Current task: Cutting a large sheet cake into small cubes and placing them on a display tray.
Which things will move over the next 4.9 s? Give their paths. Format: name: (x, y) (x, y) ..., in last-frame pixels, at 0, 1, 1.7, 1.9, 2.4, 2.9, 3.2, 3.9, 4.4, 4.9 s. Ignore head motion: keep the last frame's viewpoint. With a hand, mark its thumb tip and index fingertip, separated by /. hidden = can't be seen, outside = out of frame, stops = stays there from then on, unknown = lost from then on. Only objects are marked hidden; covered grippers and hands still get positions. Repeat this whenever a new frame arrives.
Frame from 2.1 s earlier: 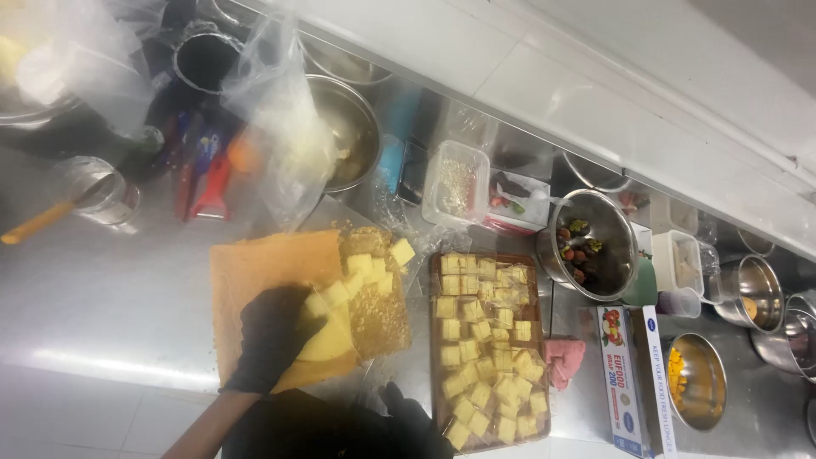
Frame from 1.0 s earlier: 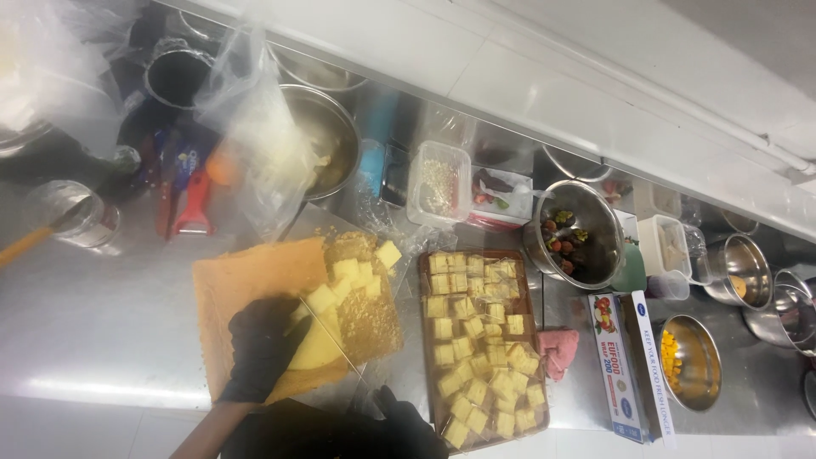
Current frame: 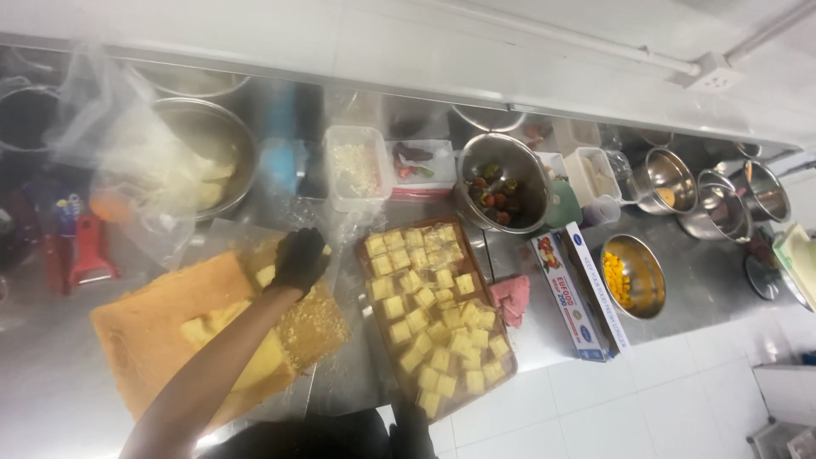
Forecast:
yellow cake cube: (324, 250) (363, 328) (386, 376) (380, 380) (369, 377) (368, 381) (364, 382) hidden hidden hidden
yellow cake cube: (293, 281) (293, 281) (293, 281) (293, 281) (293, 281) (293, 281) (293, 281) (293, 281) (310, 285) (330, 290)
left hand: (328, 258)/(317, 242) (361, 351)/(364, 307) (368, 399)/(385, 363) (367, 384)/(372, 383) (351, 384)/(372, 349) (351, 377)/(358, 341) (352, 381)/(361, 348) (290, 317)/(289, 283) (298, 295)/(301, 257) (325, 301)/(331, 267)
right hand: (364, 453)/(365, 441) (380, 365)/(392, 332) (373, 393)/(380, 346) (368, 399)/(371, 351) (368, 402)/(364, 351) (363, 409)/(362, 359) (358, 410)/(368, 358) (421, 318)/(434, 290) (412, 308)/(413, 275) (363, 337)/(378, 296)

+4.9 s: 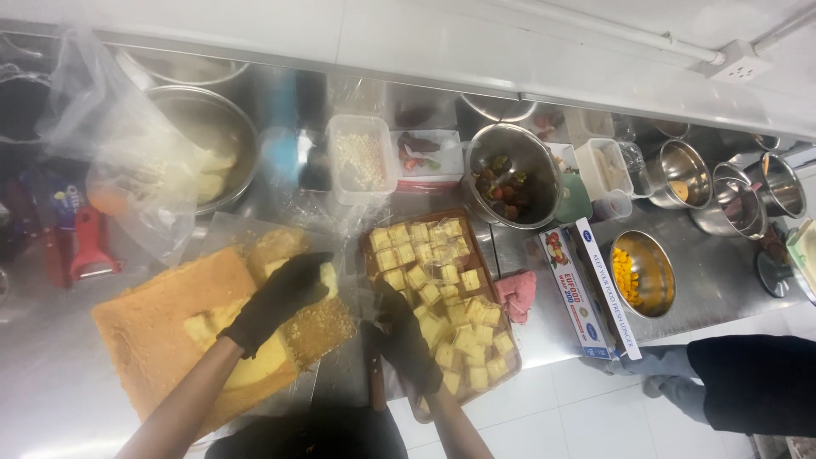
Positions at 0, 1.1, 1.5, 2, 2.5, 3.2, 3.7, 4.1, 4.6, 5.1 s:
yellow cake cube: (328, 279) (356, 338) (355, 344) (360, 352) (349, 347) (344, 354) (343, 356) (343, 356) (350, 366) (397, 307)
left hand: (323, 291)/(329, 256) (345, 335)/(345, 326) (344, 338)/(346, 328) (351, 340)/(363, 319) (334, 343)/(339, 304) (338, 347)/(350, 332) (342, 349)/(351, 339) (339, 345)/(350, 336) (341, 348)/(348, 339) (360, 351)/(352, 316)
right hand: (363, 326)/(377, 285) (357, 355)/(364, 312) (353, 364)/(359, 317) (355, 364)/(359, 319) (351, 373)/(356, 323) (345, 372)/(337, 327) (339, 380)/(336, 330) (342, 379)/(342, 328) (349, 388)/(347, 340) (400, 321)/(398, 291)

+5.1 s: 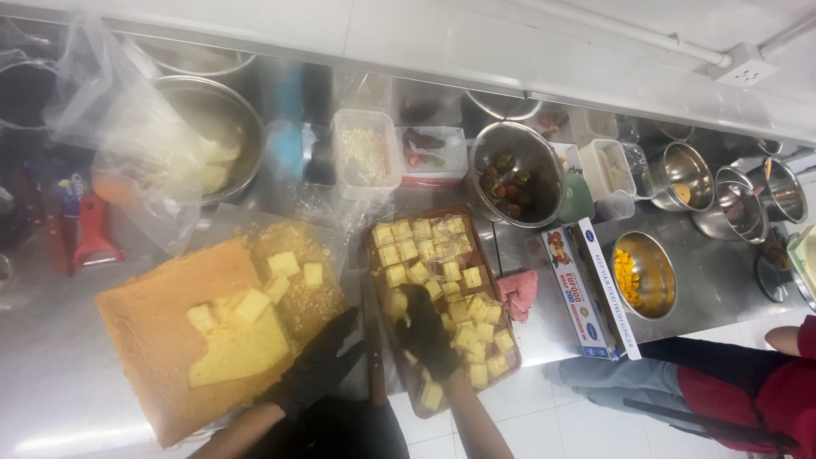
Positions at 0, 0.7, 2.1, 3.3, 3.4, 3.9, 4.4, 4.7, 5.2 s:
yellow cake cube: (277, 287) hidden (369, 336) (358, 343) (356, 344) (351, 354) (343, 365) (338, 355) (355, 352)
left hand: (360, 345)/(353, 311) (303, 295)/(296, 282) (350, 345)/(367, 318) (345, 335)/(342, 332) (337, 349)/(347, 334) (338, 344)/(327, 348) (333, 358)/(330, 347) (318, 352)/(311, 334) (336, 349)/(327, 346)
right hand: (401, 317)/(400, 287) (429, 277)/(453, 269) (380, 351)/(371, 305) (355, 360)/(350, 316) (354, 359)/(351, 313) (349, 374)/(342, 327) (339, 381)/(333, 337) (337, 380)/(336, 331) (349, 378)/(351, 327)

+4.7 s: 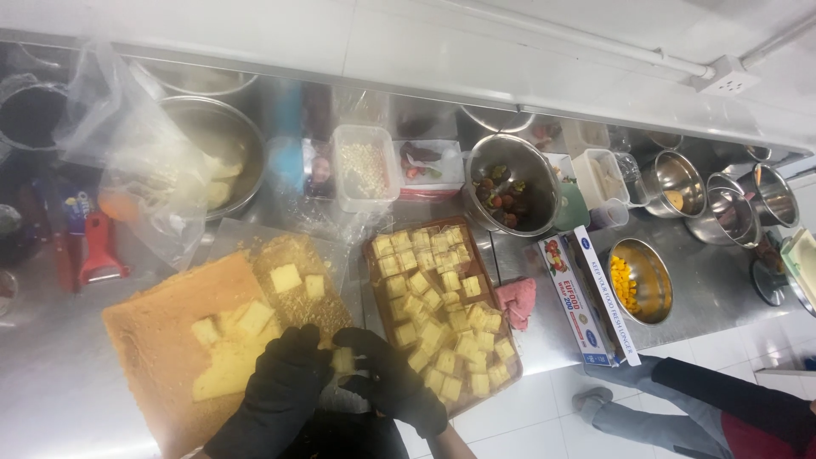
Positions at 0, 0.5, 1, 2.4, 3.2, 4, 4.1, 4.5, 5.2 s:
yellow cake cube: (343, 361) (359, 357) hidden hidden hidden hidden hidden hidden hidden
yellow cake cube: (256, 317) (256, 317) hidden (361, 335) (352, 342) (359, 343) stops
left hand: (323, 358)/(315, 341) (341, 355)/(332, 352) (269, 338)/(257, 289) (348, 356)/(363, 307) (343, 362)/(348, 336) (338, 347)/(339, 343) (342, 339)/(339, 341) (330, 357)/(347, 341) (339, 357)/(335, 311)
right hand: (342, 385)/(341, 337) (355, 383)/(355, 332) (455, 311)/(459, 285) (367, 344)/(364, 302) (350, 366)/(350, 315) (353, 368)/(354, 316) (355, 367)/(355, 314) (351, 370)/(352, 317) (355, 366)/(359, 322)

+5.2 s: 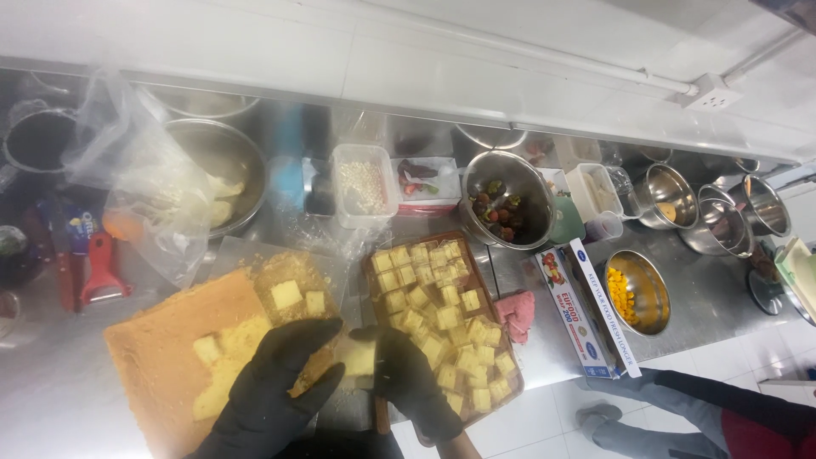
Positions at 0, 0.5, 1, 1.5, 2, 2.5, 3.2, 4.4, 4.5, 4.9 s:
yellow cake cube: (358, 357) (346, 348) (355, 349) (376, 315) hidden hidden hidden hidden hidden hidden
yellow cake cube: (286, 295) (286, 295) (286, 295) (286, 295) (286, 295) (286, 295) (286, 295) (366, 332) (365, 336) (359, 345)
left hand: (336, 373)/(331, 328) (344, 346)/(343, 315) (350, 363)/(350, 324) (349, 362)/(332, 313) (251, 370)/(235, 309) (225, 362)/(218, 311) (260, 329)/(250, 292) (357, 356)/(369, 299) (353, 357)/(371, 302) (346, 366)/(369, 314)
right hand: (353, 382)/(357, 338) (355, 392)/(361, 332) (366, 359)/(362, 331) (372, 330)/(378, 300) (411, 299)/(425, 268) (382, 258)/(379, 223) (354, 304)/(355, 272) (364, 354)/(377, 303) (365, 357)/(378, 311) (362, 364)/(373, 315)

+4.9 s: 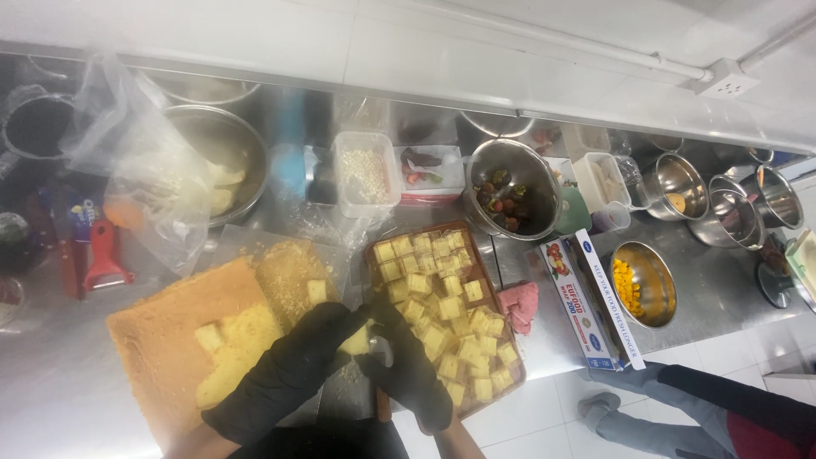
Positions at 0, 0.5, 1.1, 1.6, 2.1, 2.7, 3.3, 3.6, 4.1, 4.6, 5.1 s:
yellow cake cube: (356, 339) (360, 343) (351, 348) (350, 353) (340, 370) (449, 382) (409, 336) hidden hidden hidden hidden
yellow cake cube: (209, 338) (209, 338) (209, 338) (209, 338) (209, 338) (209, 338) (218, 336) (222, 335) (229, 334) (322, 319) (319, 332)
clear plastic wrapper strip: hidden hidden hidden hidden hidden hidden hidden hidden (364, 302) (368, 345) (362, 359)
left hand: (342, 359)/(365, 308) (337, 351)/(354, 334) (348, 341)/(336, 336) (341, 357)/(351, 338) (329, 360)/(332, 334) (302, 377)/(302, 347) (244, 368)/(230, 305) (226, 369)/(216, 310) (237, 349)/(232, 312) (328, 342)/(330, 300) (322, 353)/(325, 311)
right hand: (359, 357)/(372, 308) (356, 362)/(369, 311) (348, 370)/(354, 321) (343, 379)/(354, 326) (339, 392)/(345, 345) (440, 385)/(459, 360) (408, 342)/(411, 319) (370, 287)/(367, 252) (380, 308)/(379, 282) (362, 349)/(362, 326) (347, 371)/(363, 323)

